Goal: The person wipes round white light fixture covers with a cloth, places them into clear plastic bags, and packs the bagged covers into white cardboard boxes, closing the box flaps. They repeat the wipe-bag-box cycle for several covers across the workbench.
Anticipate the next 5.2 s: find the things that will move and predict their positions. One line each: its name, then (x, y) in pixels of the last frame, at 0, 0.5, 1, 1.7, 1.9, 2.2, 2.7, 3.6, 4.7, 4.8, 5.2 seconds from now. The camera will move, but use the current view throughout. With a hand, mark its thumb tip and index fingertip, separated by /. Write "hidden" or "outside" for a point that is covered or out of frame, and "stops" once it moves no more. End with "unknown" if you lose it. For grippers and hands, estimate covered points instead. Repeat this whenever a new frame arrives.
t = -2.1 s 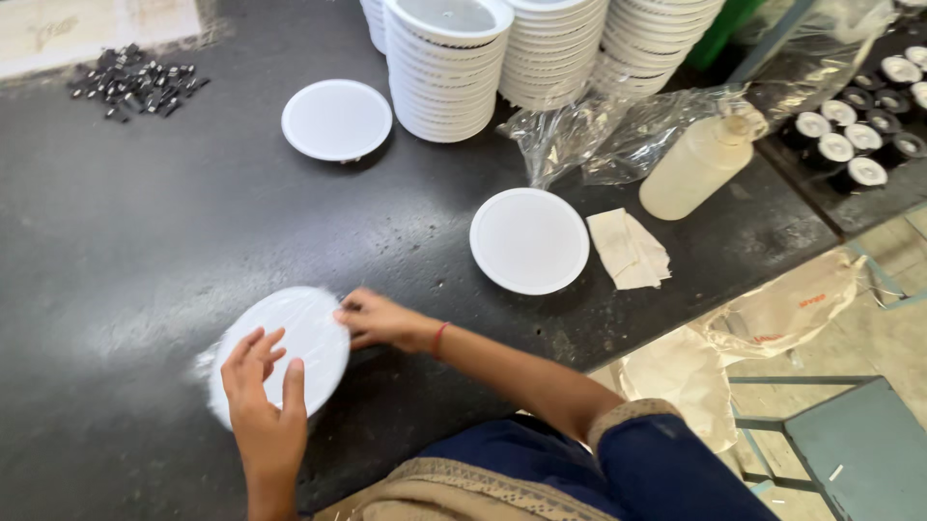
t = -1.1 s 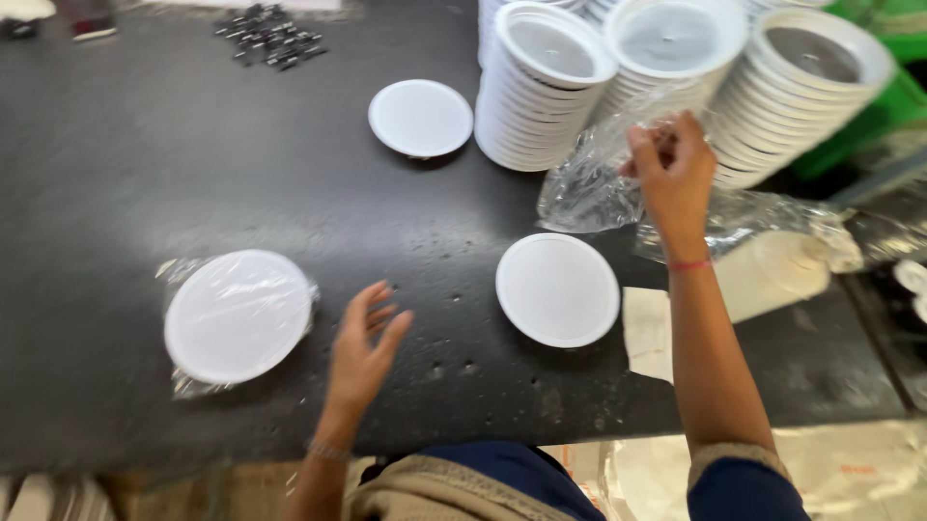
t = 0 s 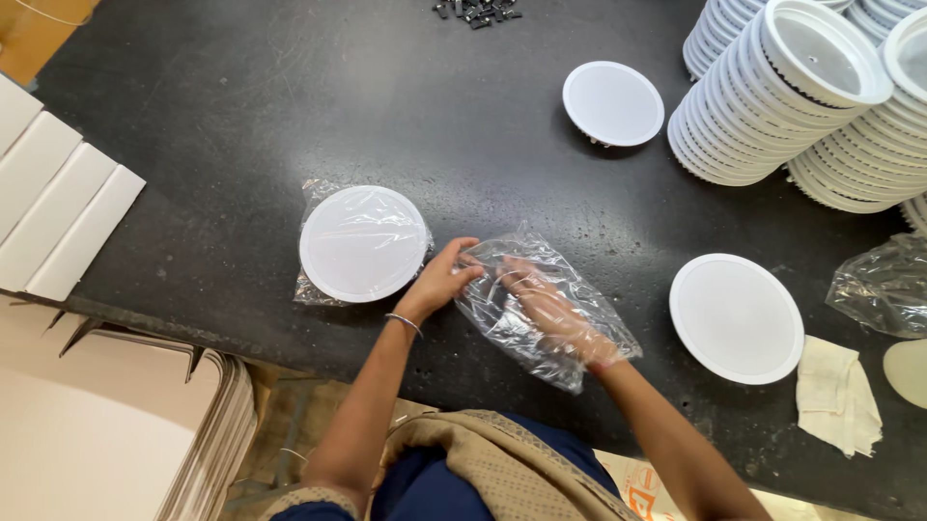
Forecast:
round white light cover: (736, 318) (736, 318) (736, 318) (736, 318) (736, 318) (736, 318) (736, 316) (623, 401) (542, 307) (532, 298) (501, 266)
clear plastic bag: (543, 308) (544, 278) (524, 281) (515, 288) (510, 286) (502, 284) (503, 279) (500, 276) (509, 283) stops
left hand: (481, 271)/(474, 244) (456, 246)/(453, 246) (438, 247)/(444, 245) (445, 266)/(441, 236) (524, 282)/(509, 238) (524, 284)/(504, 242) (559, 370)/(543, 296) (546, 335)/(544, 305) (567, 318)/(575, 287) (569, 316)/(578, 285) (518, 376)/(513, 275)
right hand: (505, 309)/(497, 268) (494, 263)/(510, 213) (514, 319)/(524, 262) (585, 376)/(538, 369) (580, 378)/(543, 370) (546, 406)/(533, 369) (694, 369)/(713, 332) (705, 392)/(677, 386) (599, 327)/(584, 316) (586, 318)/(571, 307) (552, 292)/(545, 278)

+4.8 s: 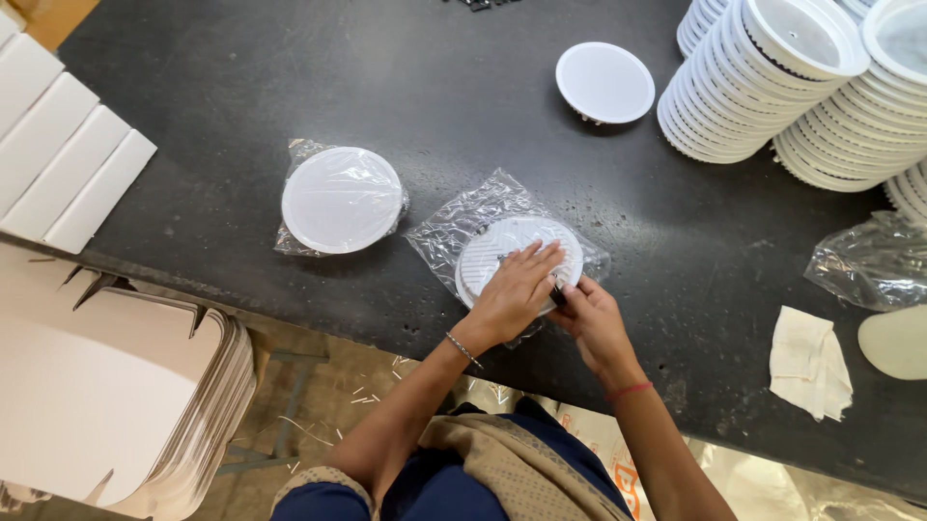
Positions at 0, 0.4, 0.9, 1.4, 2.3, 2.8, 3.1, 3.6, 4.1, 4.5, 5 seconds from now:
round white light cover: (519, 265) (494, 240) (500, 238) (539, 330) (532, 340) (535, 337) (536, 332) (492, 263) (339, 196) stops
clear plastic bag: (495, 246) (498, 248) (508, 243) (545, 310) (537, 331) (536, 328) (537, 327) (492, 266) (339, 194) stops
round white light cover: (604, 82) (604, 82) (604, 82) (604, 82) (604, 82) (604, 82) (604, 82) (604, 82) (604, 82) (604, 82) (599, 103)
left hand: (552, 281)/(563, 252) (502, 336)/(499, 241) (516, 277)/(526, 271) (519, 256)/(519, 257) (596, 293)/(591, 261) (546, 275)/(549, 259) (526, 285)/(543, 284) (400, 229)/(396, 204) (281, 270)/(272, 256) (255, 290)/(243, 278) (323, 263)/(320, 248)
right hand: (571, 287)/(557, 277) (542, 266)/(536, 253) (577, 274)/(562, 266) (582, 281)/(561, 274) (559, 287)/(550, 275) (560, 271)/(546, 277) (562, 270)/(553, 277) (529, 265)/(524, 231) (358, 250)/(345, 238) (553, 112)/(558, 87) (580, 143)/(590, 113)

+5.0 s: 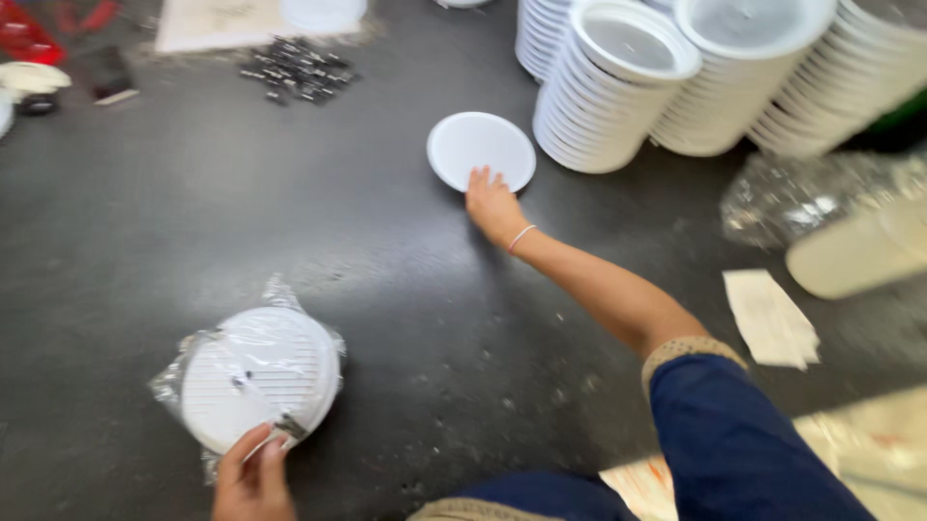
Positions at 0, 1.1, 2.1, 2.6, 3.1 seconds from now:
round white light cover: (481, 152) (537, 340) (531, 340) (531, 339) (543, 330)
off-white wiping cloth: (769, 318) (834, 276) hidden hidden (665, 279)
translucent plastic spray bottle: (857, 249) (857, 249) (907, 286) (870, 251) (885, 253)
left hand: (274, 446)/(263, 430) (464, 361)/(452, 346) (453, 356)/(448, 348) (457, 357)/(454, 349) (489, 344)/(476, 326)
right hand: (480, 193)/(476, 162) (832, 282)/(831, 266) outside outside (686, 244)/(648, 244)

